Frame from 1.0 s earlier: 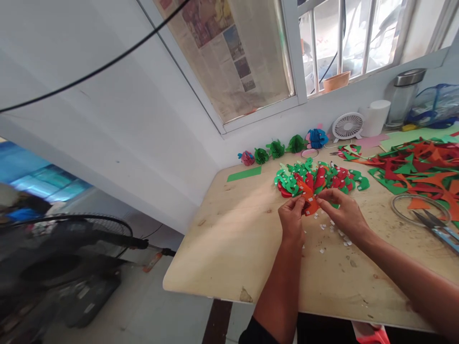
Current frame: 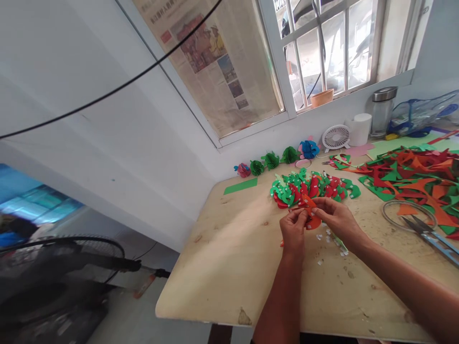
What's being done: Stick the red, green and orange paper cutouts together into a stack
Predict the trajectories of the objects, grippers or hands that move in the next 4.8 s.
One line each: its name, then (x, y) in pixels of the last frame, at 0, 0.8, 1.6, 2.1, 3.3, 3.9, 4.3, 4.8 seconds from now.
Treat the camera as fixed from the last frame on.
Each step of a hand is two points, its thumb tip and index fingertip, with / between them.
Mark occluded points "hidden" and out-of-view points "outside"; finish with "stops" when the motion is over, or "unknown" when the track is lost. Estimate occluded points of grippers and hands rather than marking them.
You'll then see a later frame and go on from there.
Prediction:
left hand: (308, 209)/(310, 208) (307, 209)/(308, 209) (300, 208)/(298, 203) (301, 210)/(300, 210) (300, 209)/(298, 208) stops
right hand: (311, 209)/(310, 204) (309, 211)/(313, 215) (306, 214)/(309, 218) (307, 217)/(308, 220) (307, 218)/(309, 220) (306, 220)/(306, 222) stops

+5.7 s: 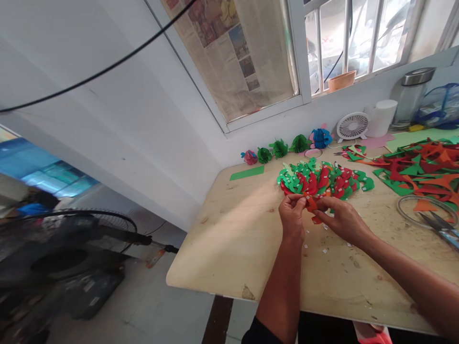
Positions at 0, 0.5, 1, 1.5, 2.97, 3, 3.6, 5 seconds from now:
orange paper cutout: (313, 207) (314, 206) (315, 211) (316, 212) (316, 214) (316, 215) (321, 207) (328, 193)
left hand: (306, 198)/(303, 199) (307, 197)/(304, 198) (311, 197)/(307, 198) (309, 195)/(303, 193) (313, 196)/(308, 192) (313, 196)/(308, 191) (323, 202)/(317, 204) (333, 210)/(327, 198)
right hand: (315, 210)/(317, 214) (315, 210)/(315, 211) (315, 204)/(316, 210) (316, 206)/(316, 213) (315, 207)/(318, 216) (315, 206)/(319, 215) (321, 198)/(321, 202) (329, 190)/(332, 195)

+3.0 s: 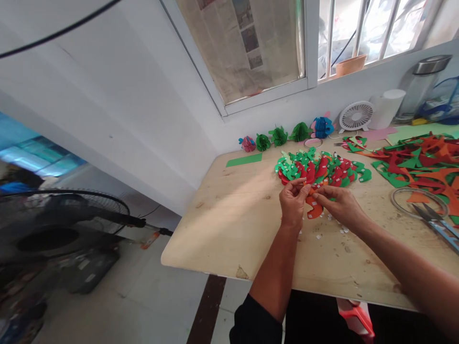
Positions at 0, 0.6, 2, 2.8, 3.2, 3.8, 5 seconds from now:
orange paper cutout: (313, 203) (319, 195) (327, 182) (322, 178) (323, 178) (323, 180) (320, 181)
left hand: (312, 184)/(306, 180) (321, 190)/(315, 193) (331, 199)/(325, 187) (324, 195)/(320, 186) (324, 195)/(322, 185) (322, 194)/(324, 186) (317, 191)/(316, 189)
right hand: (313, 194)/(315, 203) (320, 186)/(319, 191) (329, 179)/(330, 184) (325, 181)/(322, 187) (326, 181)/(323, 186) (322, 187)/(319, 188) (321, 187)/(322, 189)

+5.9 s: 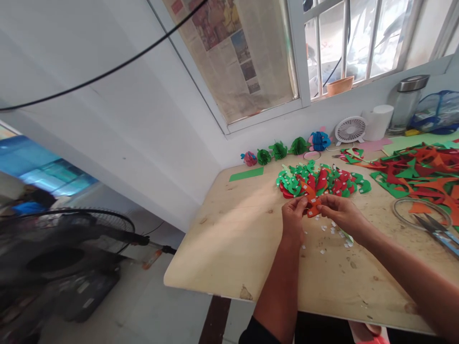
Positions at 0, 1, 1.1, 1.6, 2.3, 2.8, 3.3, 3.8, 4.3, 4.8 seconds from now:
orange paper cutout: (312, 203) (318, 206) (319, 207) (318, 213) (318, 217) (319, 216) (319, 215) (319, 212) (319, 205) (320, 204)
left hand: (308, 198)/(311, 198) (315, 200)/(318, 207) (317, 201)/(318, 207) (316, 200)/(317, 202) (317, 203)/(319, 208) (320, 205)/(322, 209) stops
right hand: (314, 207)/(316, 210) (320, 198)/(321, 203) (320, 198)/(321, 204) (315, 203)/(320, 208) (319, 202)/(316, 202) (320, 202)/(319, 204) (321, 201)/(321, 205) stops

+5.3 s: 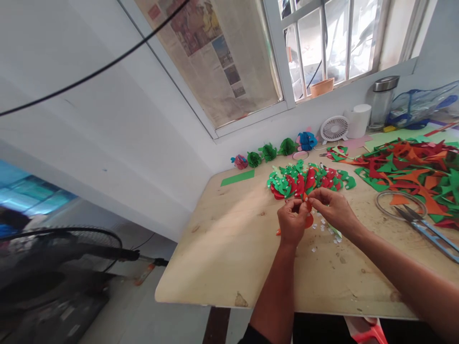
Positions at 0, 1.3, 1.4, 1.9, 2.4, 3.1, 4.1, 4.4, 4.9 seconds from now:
orange paper cutout: (308, 209) (309, 210) (309, 210) (309, 211) (309, 211) (310, 215) (312, 216) stops
right hand: (311, 200)/(309, 203) (312, 201)/(309, 204) (311, 201)/(309, 205) (311, 200)/(308, 205) (306, 201)/(306, 204) (304, 206)/(301, 209) stops

